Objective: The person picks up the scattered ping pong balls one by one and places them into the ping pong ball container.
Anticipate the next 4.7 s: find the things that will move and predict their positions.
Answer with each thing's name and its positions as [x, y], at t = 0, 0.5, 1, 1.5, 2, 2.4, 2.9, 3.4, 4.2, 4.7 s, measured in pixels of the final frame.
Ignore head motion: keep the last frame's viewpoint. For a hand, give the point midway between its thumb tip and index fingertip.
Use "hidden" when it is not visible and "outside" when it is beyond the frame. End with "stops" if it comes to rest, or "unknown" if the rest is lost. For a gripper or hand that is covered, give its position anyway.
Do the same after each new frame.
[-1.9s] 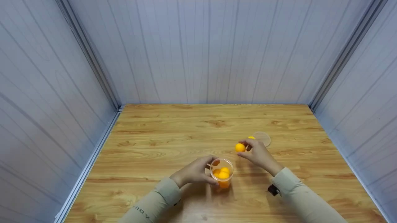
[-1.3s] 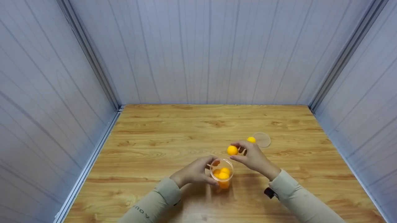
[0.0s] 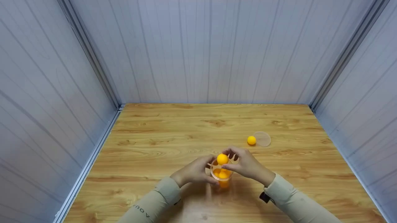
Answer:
orange ping pong ball: [222, 159] [220, 162] [218, 165] [216, 168] stops
right hand: [219, 159] [219, 163] [216, 164] [220, 160] [225, 154] [230, 151] [235, 149] [240, 149] [245, 149] [248, 145]

